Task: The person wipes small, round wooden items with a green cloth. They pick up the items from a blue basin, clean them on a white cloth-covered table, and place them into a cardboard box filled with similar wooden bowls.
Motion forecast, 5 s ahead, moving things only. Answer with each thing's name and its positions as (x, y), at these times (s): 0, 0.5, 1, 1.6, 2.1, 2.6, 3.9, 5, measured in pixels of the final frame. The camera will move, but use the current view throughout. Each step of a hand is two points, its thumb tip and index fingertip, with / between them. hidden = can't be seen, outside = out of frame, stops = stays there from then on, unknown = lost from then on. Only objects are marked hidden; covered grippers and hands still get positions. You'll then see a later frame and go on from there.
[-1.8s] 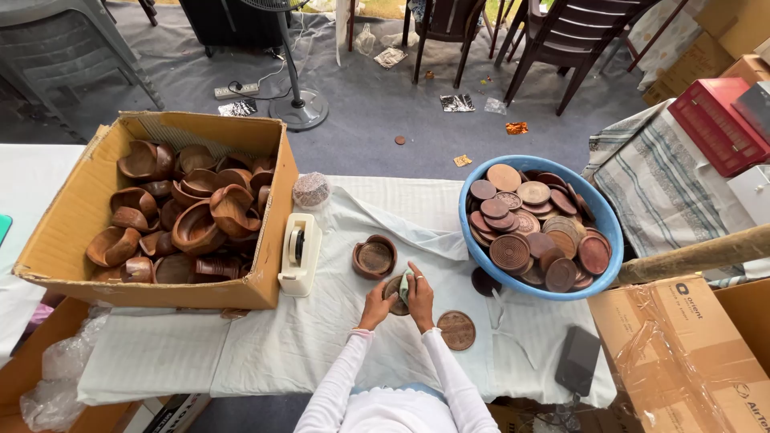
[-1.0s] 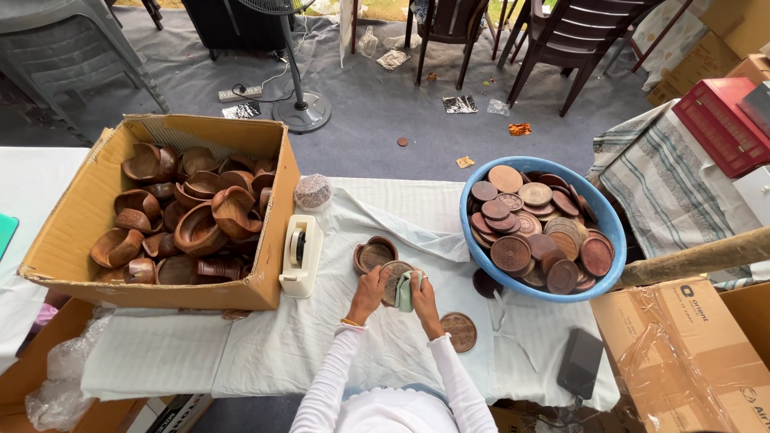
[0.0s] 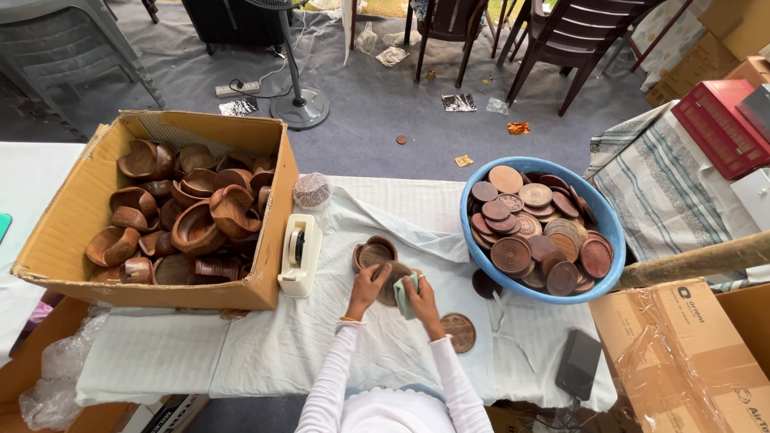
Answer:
green cloth: (404, 296) (393, 279) (410, 271) (399, 281) (394, 282) (398, 278) (389, 288) (399, 285)
dark carved wooden coaster: (391, 284) (383, 264) (396, 288) (388, 267) (385, 269) (390, 285) (386, 303) (391, 300)
left hand: (389, 265)/(387, 272) (367, 256)/(373, 261) (391, 264)/(391, 264) (374, 258)/(376, 258) (370, 260)/(372, 260) (383, 265)/(384, 267) (382, 265)/(392, 273) (387, 278)/(394, 285)
right hand: (405, 276)/(404, 271) (398, 280)/(406, 260) (410, 261)/(431, 247) (406, 278)/(415, 257) (401, 280)/(411, 260) (408, 270)/(404, 255) (395, 280)/(388, 269) (401, 282)/(392, 270)

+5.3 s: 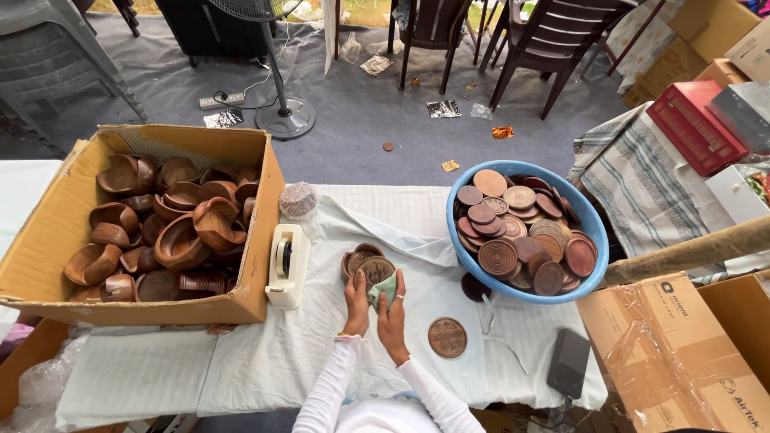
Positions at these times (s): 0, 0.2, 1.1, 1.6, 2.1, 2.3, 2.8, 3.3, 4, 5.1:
dark carved wooden coaster: (375, 274) (381, 275) (380, 313) (374, 290) (378, 293) (383, 308) (377, 279) (382, 315) (376, 274) (372, 277)
left hand: (359, 270)/(364, 265) (371, 271)/(377, 270) (379, 293)/(385, 298) (369, 277)/(374, 276) (377, 282)/(379, 280) (378, 289)/(385, 293) (366, 270)/(372, 269) (383, 292)/(388, 297) (367, 269)/(372, 262) (363, 267)/(357, 268)
right hand: (383, 291)/(400, 269) (392, 290)/(406, 266) (393, 292)/(380, 283) (391, 289)/(391, 269) (396, 285)/(392, 271) (393, 289)/(381, 280) (393, 288)/(395, 269) (391, 281)/(395, 263) (392, 286)/(407, 263) (388, 287)/(395, 267)

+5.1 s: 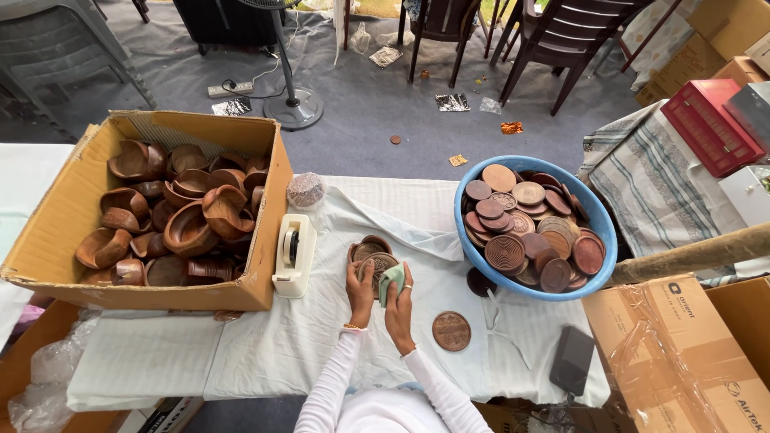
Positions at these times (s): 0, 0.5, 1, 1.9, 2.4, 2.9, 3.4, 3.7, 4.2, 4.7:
green cloth: (390, 281) (389, 267) (387, 257) (372, 275) (367, 288) (385, 283) (378, 275) (380, 282) (380, 287) (385, 279)
dark carved wooden coaster: (379, 271) (377, 284) (373, 285) (376, 284) (377, 288) (379, 304) (367, 270) (373, 297) (370, 273) (374, 292)
left hand: (370, 261)/(364, 261) (354, 264)/(389, 259) (352, 267)/(383, 261) (351, 264)/(380, 262) (346, 269)/(377, 265) (373, 274)/(386, 278) (347, 266)/(362, 256) (366, 268)/(381, 273) (350, 268)/(356, 261) (363, 270)/(371, 268)
right hand: (395, 281)/(403, 261) (396, 285)/(390, 259) (386, 278)/(389, 252) (372, 295)/(375, 266) (370, 302)/(370, 274) (388, 278)/(388, 266) (372, 296)/(379, 266) (386, 277)/(386, 259) (377, 293)/(396, 269) (390, 277)/(389, 259)

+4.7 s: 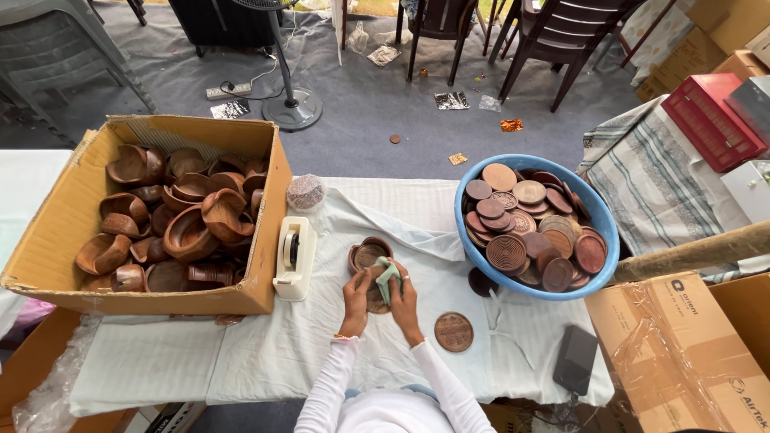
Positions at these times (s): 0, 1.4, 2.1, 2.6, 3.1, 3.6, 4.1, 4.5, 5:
green cloth: (386, 278) (393, 285) (395, 283) (385, 285) (383, 284) (404, 283) (389, 285) (364, 286) (362, 283)
left hand: (365, 269)/(373, 267) (382, 279)/(382, 270) (380, 280)/(373, 264) (367, 271)/(362, 261) (363, 271)/(358, 265) (391, 284)/(384, 271) (370, 274)/(374, 274) (348, 270)/(361, 268) (346, 272)/(364, 272)
right hand: (392, 276)/(390, 258) (398, 277)/(393, 265) (401, 275)/(396, 264) (387, 286)/(401, 264) (385, 289)/(397, 266) (409, 277)/(412, 263) (391, 285)/(395, 264) (365, 307)/(357, 283) (360, 309)/(356, 278)

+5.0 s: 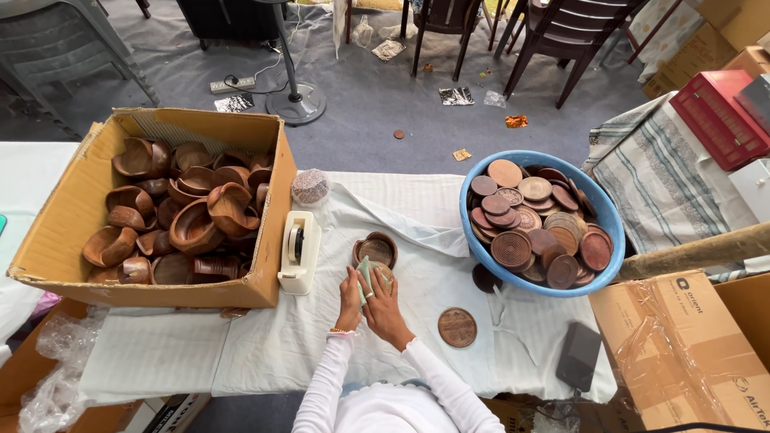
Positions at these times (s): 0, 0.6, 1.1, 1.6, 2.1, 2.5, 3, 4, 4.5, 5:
green cloth: (365, 277) (418, 289) (426, 289) (454, 311) (444, 277) (409, 290) (393, 288) (417, 291) (395, 302) (415, 273)
dark carved wooden coaster: (378, 280) (378, 261) (374, 251) (378, 250) stops
brown round wooden coaster: (457, 327) (457, 327) (457, 327) (455, 327) (418, 294) (410, 295) (407, 292) (406, 295) (407, 292) (405, 289)
left hand: (348, 266)/(366, 266) (380, 264)/(382, 256) (386, 269)/(390, 253) (390, 280)/(392, 257) (417, 299)/(419, 291) (397, 287)/(409, 286) (391, 290)/(403, 286) (393, 292)/(401, 288) (378, 286)/(398, 281) (403, 300)/(397, 279)
right hand: (363, 303)/(359, 272) (427, 283)/(425, 284) (449, 283)/(451, 279) (443, 321)/(468, 299) (443, 278)/(447, 270) (403, 307)/(400, 287) (394, 297)/(390, 282) (424, 297)/(420, 281) (401, 309)/(394, 292) (410, 280)/(413, 270)

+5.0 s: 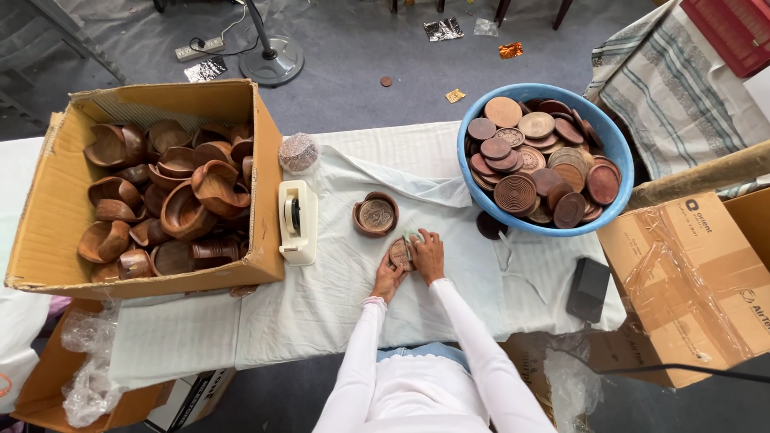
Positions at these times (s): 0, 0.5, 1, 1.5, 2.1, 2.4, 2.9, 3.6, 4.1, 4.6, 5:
green cloth: (413, 237) (398, 249) (410, 260) (410, 243) (404, 252) (401, 244) (398, 247) (398, 270) (423, 252) (395, 250) (418, 263)
left hand: (404, 265)/(395, 244) (390, 256)/(394, 244) (390, 256)/(393, 244) (390, 255)/(392, 243) (389, 256)/(392, 244) (390, 254)/(392, 243) (391, 255)/(393, 244) (389, 257)/(392, 246) (397, 258)/(394, 246) (383, 256)/(391, 249) (387, 255)/(390, 246)
right hand: (409, 244)/(411, 234) (404, 255)/(395, 243) (415, 265)/(403, 258) (414, 246)/(405, 239) (410, 258)/(397, 247) (410, 252)/(399, 240) (404, 253)/(393, 243) (403, 275)/(396, 264) (432, 257)/(419, 248) (399, 259)/(389, 249) (425, 272)/(406, 267)

